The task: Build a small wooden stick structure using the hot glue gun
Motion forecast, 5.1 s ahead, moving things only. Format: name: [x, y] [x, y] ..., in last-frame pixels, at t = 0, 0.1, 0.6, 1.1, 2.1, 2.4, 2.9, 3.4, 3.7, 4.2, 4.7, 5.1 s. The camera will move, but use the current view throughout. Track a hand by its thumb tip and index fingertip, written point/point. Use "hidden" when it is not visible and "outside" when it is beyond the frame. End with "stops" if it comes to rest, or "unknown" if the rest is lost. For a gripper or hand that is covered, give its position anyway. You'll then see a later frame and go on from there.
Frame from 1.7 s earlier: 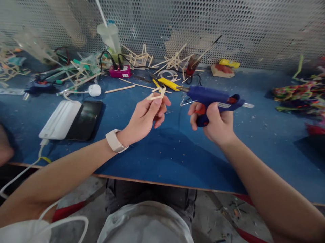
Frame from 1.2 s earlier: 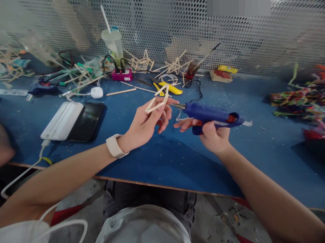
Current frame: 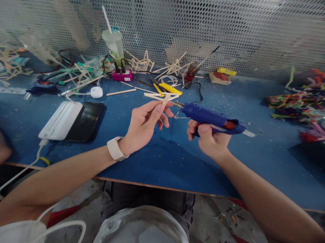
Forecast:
left hand: [169, 103]/[174, 110] [169, 103]/[173, 111] [170, 103]/[172, 111] [173, 105]/[172, 109] [174, 104]/[171, 109] [175, 105]/[171, 109] [175, 106]/[172, 109] [174, 105]/[172, 108] stops
right hand: [199, 123]/[193, 127] [198, 124]/[193, 129] [192, 124]/[189, 133] [191, 123]/[191, 136] [188, 123]/[190, 136] [188, 125]/[190, 137] [190, 124]/[190, 136] [193, 124]/[194, 133] [193, 125]/[193, 133] [192, 125]/[191, 133] [193, 127]/[190, 131] [194, 127]/[189, 130]

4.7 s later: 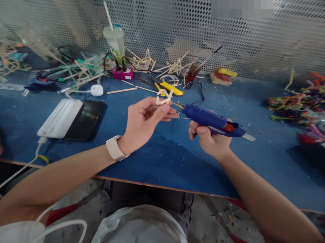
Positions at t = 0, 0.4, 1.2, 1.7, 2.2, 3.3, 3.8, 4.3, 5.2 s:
blue hot glue gun: [208, 119] [207, 119] [206, 119] [207, 119] [208, 120] [207, 120] [207, 119] [207, 119] [221, 109]
right hand: [195, 127]/[191, 131] [196, 127]/[190, 131] [196, 128]/[191, 131] [198, 129]/[191, 130] [198, 129]/[191, 130] [197, 129]/[191, 131] [199, 128]/[190, 130] [198, 127]/[190, 130] [212, 112]/[198, 122]

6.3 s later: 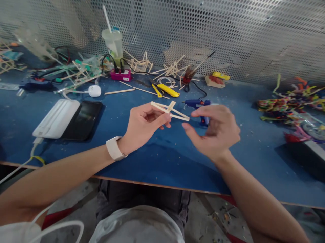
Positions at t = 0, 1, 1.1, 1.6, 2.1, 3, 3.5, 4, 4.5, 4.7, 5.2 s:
small glued wooden stick frame: [170, 111] [170, 128] [170, 128] [171, 123] [172, 118] [174, 120] [174, 121] [175, 125] [169, 126] [161, 107] [150, 98]
left hand: [178, 115]/[170, 117] [178, 123]/[177, 120] [178, 123]/[178, 121] [179, 124]/[175, 123] [183, 126]/[173, 126] [183, 129]/[171, 129] [183, 127]/[172, 128] [177, 130]/[175, 129] [168, 121]/[169, 122] [156, 105]/[157, 108] [146, 98]/[148, 102]
right hand: [184, 122]/[196, 113] [178, 126]/[179, 127] [178, 126]/[178, 128] [183, 121]/[179, 126] [179, 124]/[183, 120] [184, 134]/[191, 135] [193, 139]/[194, 144] [199, 137]/[201, 145] [194, 109]/[196, 106] [184, 100]/[185, 95] [132, 82]/[132, 82]

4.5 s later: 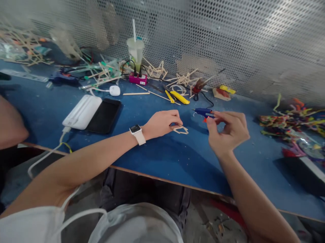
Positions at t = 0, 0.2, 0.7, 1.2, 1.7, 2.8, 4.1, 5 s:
small glued wooden stick frame: [180, 130] [173, 112] [162, 103] [163, 102] [165, 105] [162, 103] [159, 103] [159, 105]
wooden stick: [136, 94] [136, 94] [136, 94] [136, 94] [136, 95] [190, 97] [171, 138] [169, 138]
wooden stick: hidden hidden hidden hidden hidden [192, 97] [169, 138] [166, 140]
left hand: [181, 125]/[181, 127] [170, 110]/[170, 112] [160, 102]/[161, 106] [162, 104]/[162, 106] [164, 104]/[163, 106] [160, 104]/[159, 105] [157, 102]/[157, 101] [155, 104]/[156, 102]
right hand: [207, 117]/[210, 115] [198, 109]/[200, 104] [150, 87]/[149, 86] [144, 96]/[142, 95] [145, 98]/[143, 97] [182, 104]/[181, 106] [168, 139]/[166, 138] [167, 140]/[166, 139]

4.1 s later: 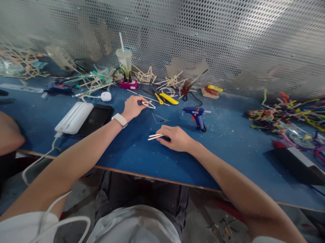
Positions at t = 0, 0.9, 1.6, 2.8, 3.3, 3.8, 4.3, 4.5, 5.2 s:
wooden stick: [158, 136] [157, 137] [162, 124] [169, 124] [170, 126] [170, 127] [170, 128] [170, 130] [167, 133]
wooden stick: [158, 137] [156, 139] [162, 126] [169, 126] [171, 127] [173, 129] [174, 131] [175, 132] [173, 135]
left hand: [147, 104]/[147, 103] [146, 106]/[147, 105] [163, 117]/[167, 119] [172, 125]/[172, 124] [171, 127]/[172, 128] [170, 128]/[171, 127] [175, 129]/[171, 133] [175, 131]/[171, 136] [180, 131]/[169, 136]
right hand: [157, 138]/[156, 138] [157, 139]/[156, 138] [167, 124]/[167, 129] [170, 119]/[176, 115] [172, 119]/[178, 117] [171, 119]/[177, 117] [171, 124]/[176, 121] [171, 124]/[176, 122] [167, 123]/[171, 122]

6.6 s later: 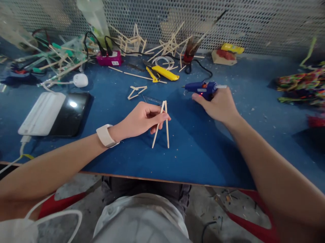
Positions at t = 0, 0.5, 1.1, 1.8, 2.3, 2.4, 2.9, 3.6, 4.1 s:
blue hot glue gun: [203, 89] [206, 89] [192, 102] stops
wooden stick: [167, 125] [187, 129] stops
left hand: [177, 116]/[165, 127] [173, 115]/[166, 126] [171, 110]/[163, 122] [176, 113]/[164, 122] [176, 113]/[163, 123] [176, 112]/[163, 123] [176, 112]/[163, 123] [177, 113]/[164, 123] [174, 108]/[167, 122]
right hand: [189, 96]/[196, 98] [198, 86]/[193, 99] [195, 98]/[190, 113] [192, 100]/[193, 115] [193, 102]/[194, 118] [192, 102]/[194, 117] [191, 103]/[195, 119] [191, 103]/[193, 118] [190, 104]/[193, 117]

